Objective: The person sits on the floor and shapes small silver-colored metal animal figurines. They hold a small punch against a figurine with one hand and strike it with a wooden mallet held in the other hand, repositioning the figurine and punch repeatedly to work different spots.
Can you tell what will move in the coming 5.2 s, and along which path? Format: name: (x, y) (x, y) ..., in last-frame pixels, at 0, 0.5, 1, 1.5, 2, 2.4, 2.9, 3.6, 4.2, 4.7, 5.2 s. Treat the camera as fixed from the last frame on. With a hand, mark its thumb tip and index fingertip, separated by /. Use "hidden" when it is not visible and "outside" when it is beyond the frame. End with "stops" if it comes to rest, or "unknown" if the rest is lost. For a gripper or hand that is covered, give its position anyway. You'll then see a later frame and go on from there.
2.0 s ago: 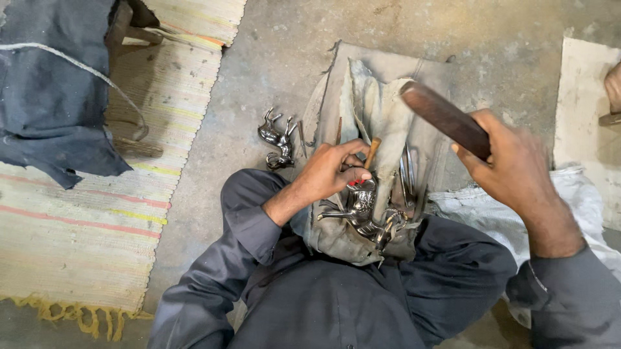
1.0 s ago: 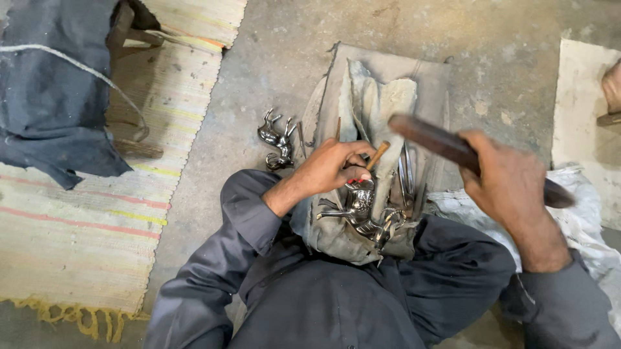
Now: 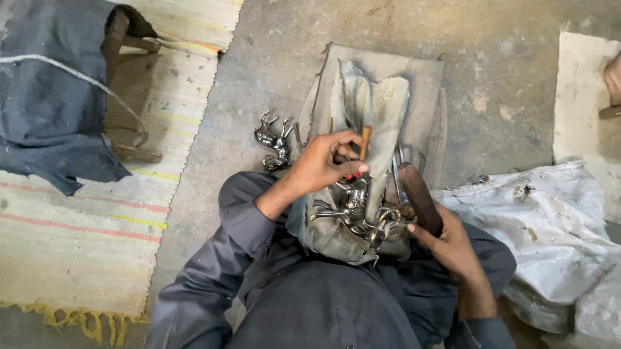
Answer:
dark wooden mallet: (423, 206) (405, 203) (395, 223) (391, 214) (433, 212) (445, 159) (480, 150) (477, 147) (494, 179) (497, 148) (480, 159)
small brown punch: (364, 147) (341, 136) (325, 171) (325, 141) (345, 159) (353, 163) (356, 172) (368, 169) (386, 174) (369, 170) (362, 178)
silver horned animal figurine: (355, 209) (352, 205) (344, 226) (347, 207) (348, 216) (351, 219) (355, 227) stops
left hand: (363, 168)/(363, 150) (351, 153)/(346, 138) (338, 187)/(332, 172) (337, 150)/(327, 144) (356, 175)/(346, 159) (363, 179)/(349, 163) (365, 183)/(349, 173) (370, 185)/(359, 166) (376, 187)/(381, 166) (373, 187)/(366, 167) (368, 192)/(358, 176)
right hand: (409, 228)/(413, 212) (384, 224)/(386, 221) (378, 243)/(383, 238) (372, 232)/(379, 225) (417, 226)/(416, 211) (434, 174)/(447, 151) (456, 160)/(439, 130) (471, 158)/(475, 134) (480, 191)/(475, 159) (473, 175)/(495, 164) (477, 173)/(455, 141)

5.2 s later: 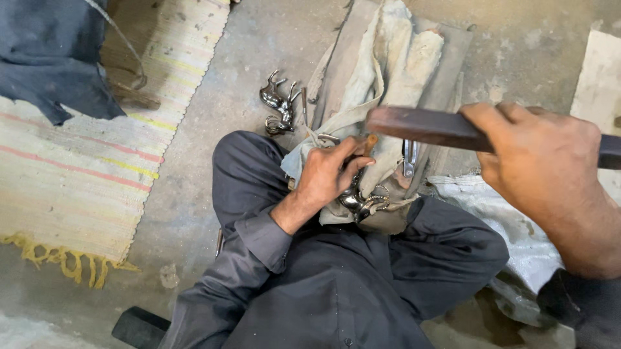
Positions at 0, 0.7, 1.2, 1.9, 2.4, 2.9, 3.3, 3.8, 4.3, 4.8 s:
dark wooden mallet: (495, 136) (504, 159) (522, 157) (493, 155) (475, 144) (485, 105) (476, 98) (486, 120) (498, 116) (501, 140)
small brown punch: (367, 147) (385, 152) (380, 153) (372, 148) (343, 132) (366, 131) (361, 130) (359, 136) (370, 139) (378, 143)
silver horned animal figurine: (353, 198) (353, 198) (350, 196) (351, 195) (352, 184) (353, 184) (354, 184) (354, 184) (352, 188) (351, 190)
left hand: (370, 163)/(363, 144) (376, 166)/(379, 148) (367, 167)/(377, 148) (369, 162)/(364, 144) (356, 147)/(346, 131) (365, 151)/(362, 128) (365, 150)/(356, 130) (363, 152)/(356, 135) (368, 156)/(367, 129) (374, 160)/(375, 139)
right hand: (488, 152)/(472, 114) (496, 169)/(499, 140) (503, 171)/(534, 160) (490, 177)/(481, 140) (458, 158)/(452, 132) (462, 124)/(445, 86) (465, 123)/(449, 82) (466, 139)/(448, 104) (496, 138)/(477, 100) (500, 154)/(494, 121)

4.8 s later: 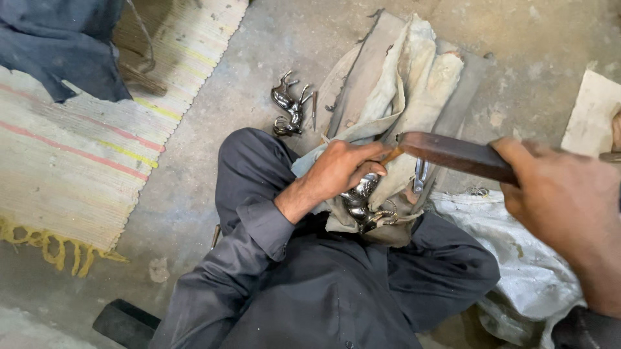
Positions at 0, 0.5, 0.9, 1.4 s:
dark wooden mallet: (509, 167) (505, 193) (503, 147) (497, 130)
small brown punch: (389, 156) (392, 160) (380, 146) (365, 143)
left hand: (384, 172)/(386, 151) (381, 169)/(389, 152) (378, 164)/(382, 140) (370, 161)/(363, 142)
right hand: (506, 180)/(504, 147) (495, 203)/(495, 171) (492, 161)/(502, 136) (472, 137)/(457, 108)

